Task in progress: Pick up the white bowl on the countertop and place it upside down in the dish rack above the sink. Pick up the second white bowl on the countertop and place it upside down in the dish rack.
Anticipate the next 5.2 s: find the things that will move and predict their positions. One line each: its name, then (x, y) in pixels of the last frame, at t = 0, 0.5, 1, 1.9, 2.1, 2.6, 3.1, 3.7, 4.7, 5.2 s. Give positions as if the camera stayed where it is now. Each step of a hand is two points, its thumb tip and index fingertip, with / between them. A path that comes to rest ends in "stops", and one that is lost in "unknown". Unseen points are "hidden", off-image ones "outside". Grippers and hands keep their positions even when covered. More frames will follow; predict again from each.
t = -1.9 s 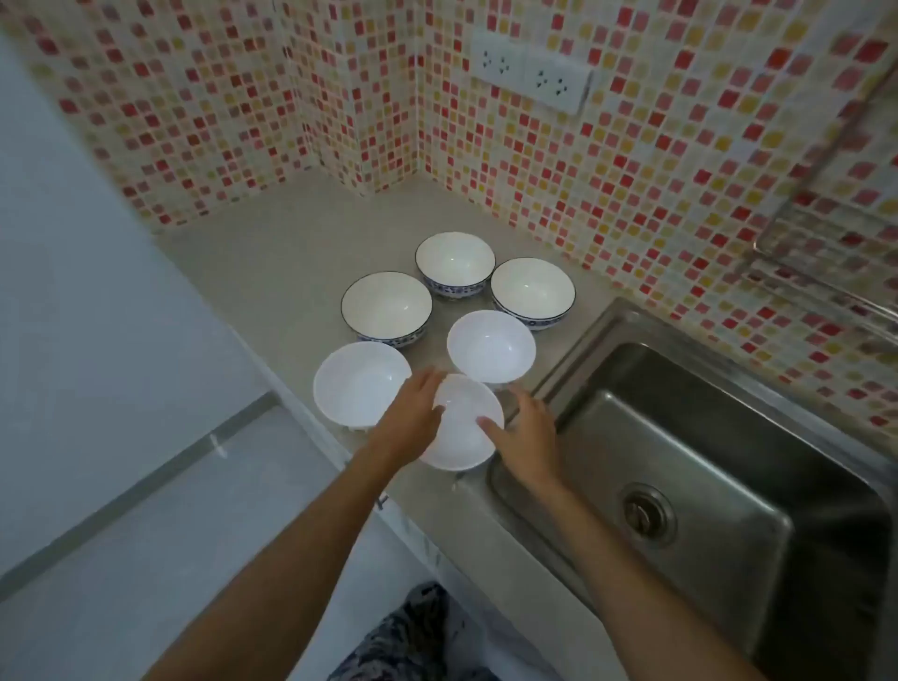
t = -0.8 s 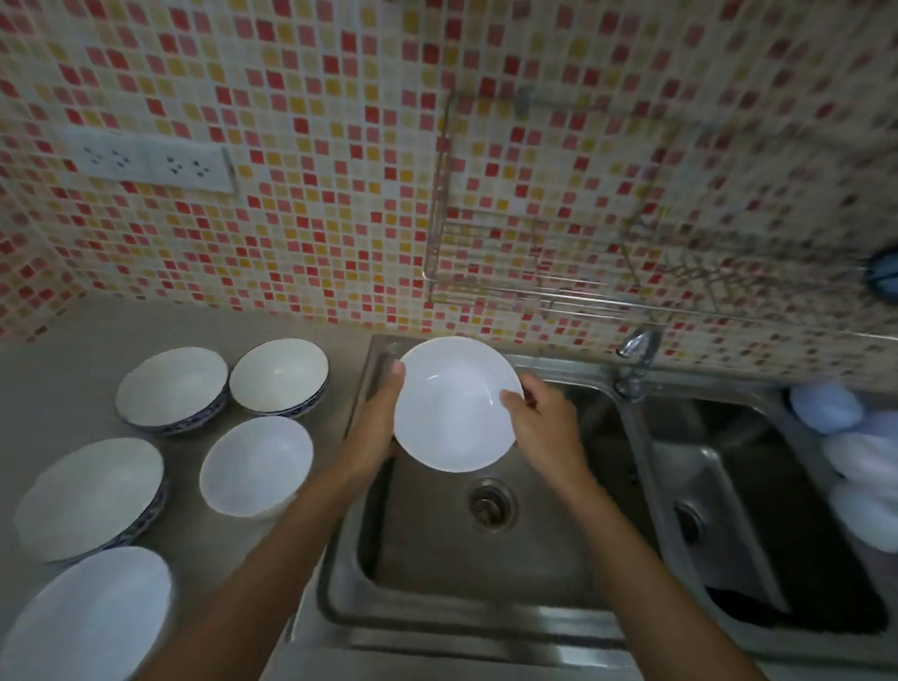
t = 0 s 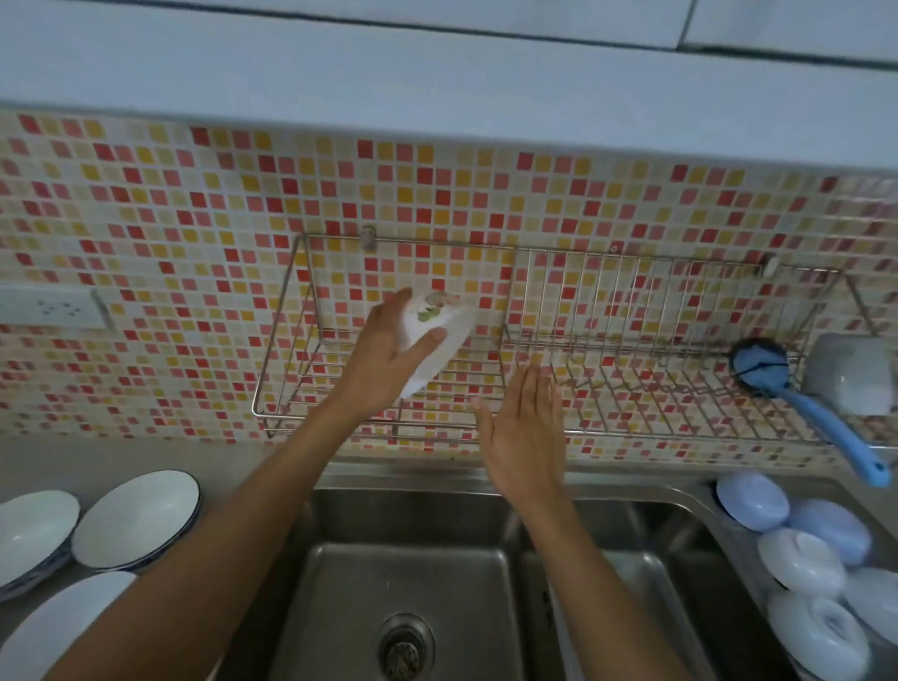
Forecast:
white bowl with cartoon print: (432, 337) (444, 373) (439, 382) (463, 365) stops
white bowl with cartoon print: outside outside outside outside outside outside outside (106, 615) (352, 363) (358, 375)
left hand: (441, 324)/(416, 284) (472, 420)/(474, 352) (442, 395)/(444, 356) (425, 391)/(421, 369) (355, 462)/(355, 416) outside outside outside/(30, 592) (367, 398)/(357, 329) (384, 410)/(382, 351)
right hand: (480, 397)/(527, 361) (480, 401)/(522, 367) (486, 401)/(521, 365) (484, 406)/(507, 383) (436, 454)/(469, 413) outside outside (140, 642)/(157, 596) (411, 406)/(444, 378) (410, 408)/(442, 391)

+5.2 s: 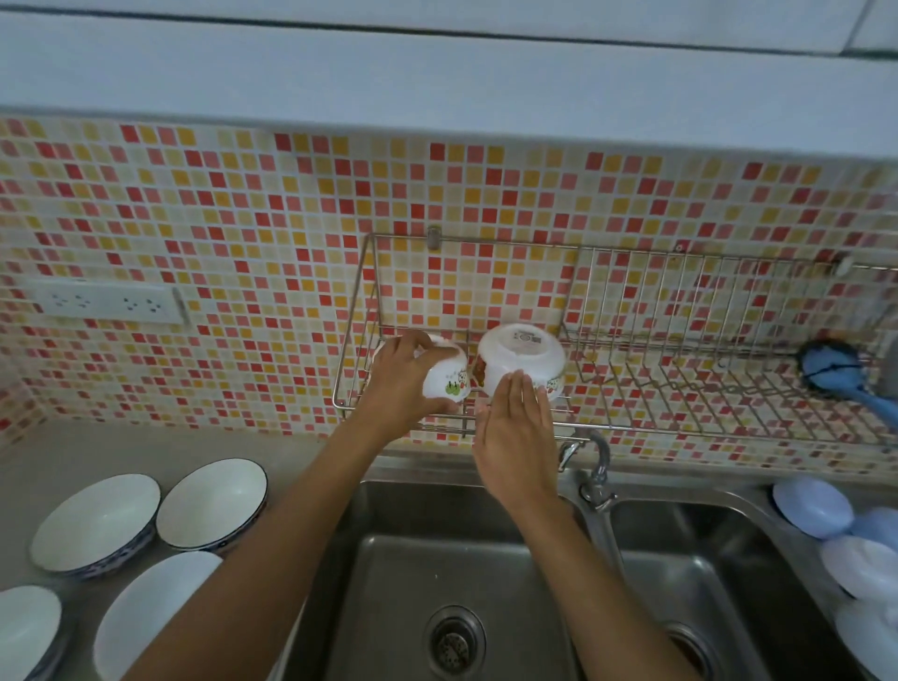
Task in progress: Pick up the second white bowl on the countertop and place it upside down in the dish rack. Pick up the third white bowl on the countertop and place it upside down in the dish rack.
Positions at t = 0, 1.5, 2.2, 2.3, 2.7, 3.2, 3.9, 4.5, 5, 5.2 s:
white bowl with cartoon print: (428, 371) (411, 361) stops
white bowl with cartoon print: (152, 612) (152, 612) (166, 614) (168, 614) (196, 610) (336, 483) (489, 342) (512, 332) (516, 356) (515, 358)
left hand: (456, 404)/(453, 348) (420, 390)/(416, 356) unknown
right hand: (485, 403)/(510, 387) (490, 432)/(505, 398) (201, 616)/(248, 582) (195, 616)/(239, 593) (228, 622)/(238, 606) (378, 485)/(367, 495) (542, 406)/(591, 372) stops

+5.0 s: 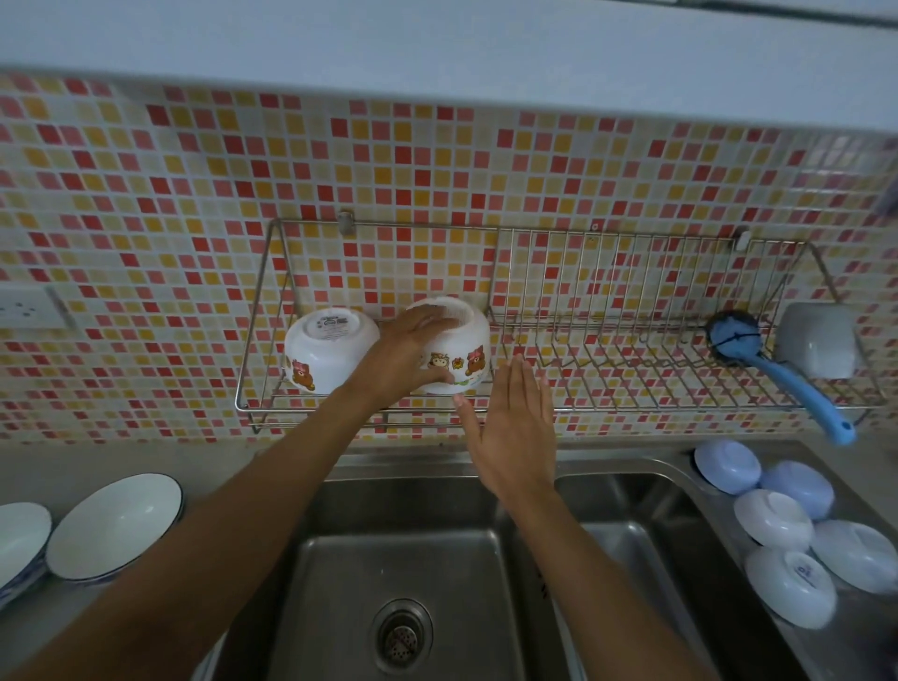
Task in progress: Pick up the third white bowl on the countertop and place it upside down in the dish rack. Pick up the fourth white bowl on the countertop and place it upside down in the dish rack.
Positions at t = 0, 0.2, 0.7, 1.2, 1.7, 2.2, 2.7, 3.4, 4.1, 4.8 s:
white bowl with blue floral pattern: outside outside outside outside outside (18, 615) (230, 467) (341, 290) (337, 330) (341, 349)
left hand: (450, 378)/(453, 317) (454, 376)/(449, 319) (352, 427)/(354, 392) outside outside outside (99, 460)/(134, 445) (324, 281)/(297, 230) (367, 370)/(364, 307) (366, 393)/(367, 324)
right hand: (462, 395)/(509, 358) (462, 396)/(508, 358) (443, 426)/(466, 388) (26, 671)/(43, 603) outside (24, 649)/(43, 609) (256, 488)/(261, 472) (407, 380)/(458, 342) stops

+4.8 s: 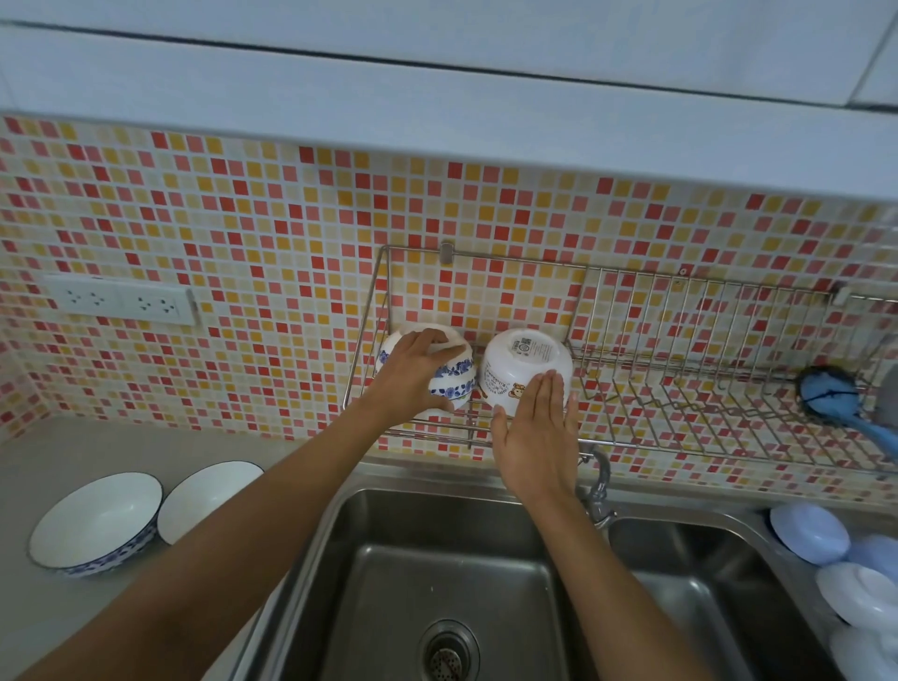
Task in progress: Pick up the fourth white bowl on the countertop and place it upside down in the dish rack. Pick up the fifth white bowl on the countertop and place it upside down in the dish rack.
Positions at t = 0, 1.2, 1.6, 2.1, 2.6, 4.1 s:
white bowl with blue patterned bands: (209, 501) (209, 501) (209, 501) (207, 505) (229, 524) (523, 314)
left hand: (453, 410)/(459, 346) (417, 409)/(413, 381) (314, 485)/(311, 440) (163, 535)/(159, 531) (174, 546)/(154, 549) (526, 289)/(498, 253)
right hand: (500, 406)/(542, 374) (500, 421)/(527, 398) (414, 506)/(429, 485) (228, 517)/(263, 520) (255, 559)/(250, 560) (553, 456)/(561, 424)

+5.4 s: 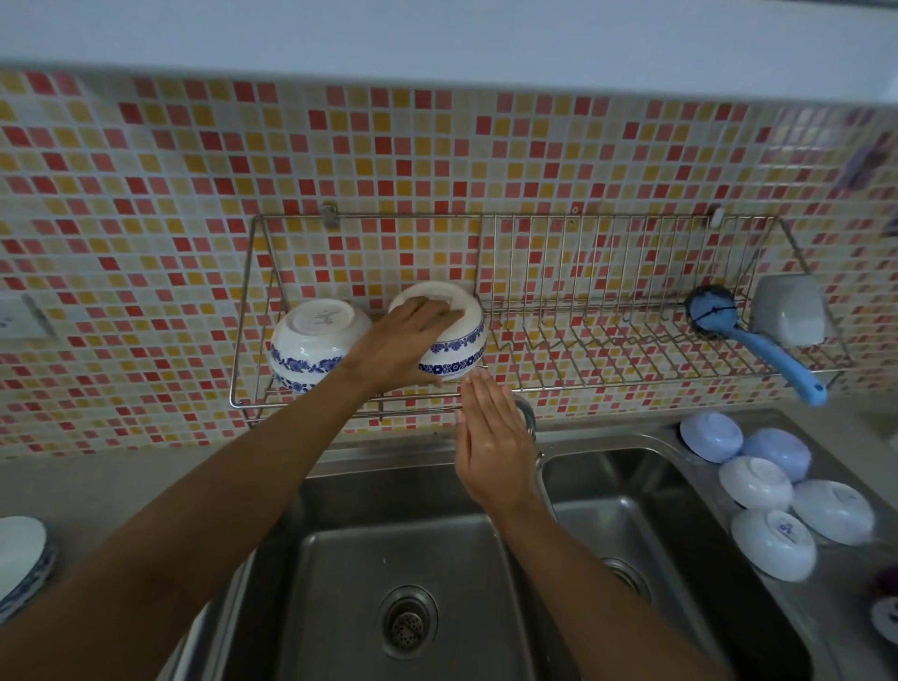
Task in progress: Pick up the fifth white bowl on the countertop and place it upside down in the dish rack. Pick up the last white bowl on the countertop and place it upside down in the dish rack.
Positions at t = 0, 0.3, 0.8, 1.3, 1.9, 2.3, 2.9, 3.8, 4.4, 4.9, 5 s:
white bowl with blue floral pattern: (20, 564) (20, 564) (20, 564) (20, 564) (20, 564) (20, 564) (20, 575) (222, 510) (301, 391) (317, 254) (335, 266)
left hand: (439, 382)/(454, 308) (444, 386)/(438, 302) (442, 352)/(438, 300) (340, 356)/(333, 323) (164, 466)/(173, 421) outside outside (112, 520)/(152, 501) (182, 375)/(221, 354) (342, 276)/(269, 195) (359, 299)/(304, 210)
right hand: (465, 410)/(471, 378) (465, 410)/(471, 378) (462, 411)/(468, 381) (419, 377)/(450, 335) (229, 531)/(232, 472) (2, 593)/(76, 525) (3, 601)/(31, 590) (237, 552)/(253, 528) (396, 383)/(459, 325) (403, 383)/(461, 332) (403, 384)/(461, 333)

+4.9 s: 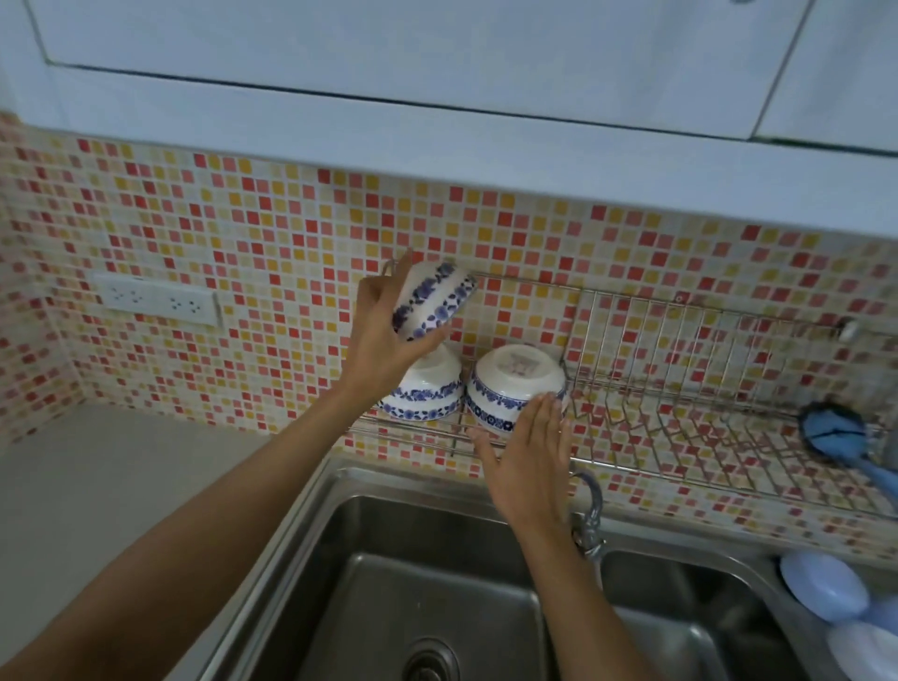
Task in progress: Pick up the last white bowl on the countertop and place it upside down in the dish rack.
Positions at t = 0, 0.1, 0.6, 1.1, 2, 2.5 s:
white bowl with blue floral pattern: (432, 300) (444, 312) (429, 350) (420, 365) stops
left hand: (449, 322)/(408, 250) (458, 344)/(431, 265) (445, 400)/(451, 322) (438, 409)/(445, 339) (419, 403)/(413, 358) (399, 443)/(392, 395)
right hand: (479, 427)/(542, 393) (479, 427)/(542, 394) (477, 427)/(542, 394) (474, 427)/(540, 394) (475, 434)/(525, 396) (511, 445)/(525, 423)

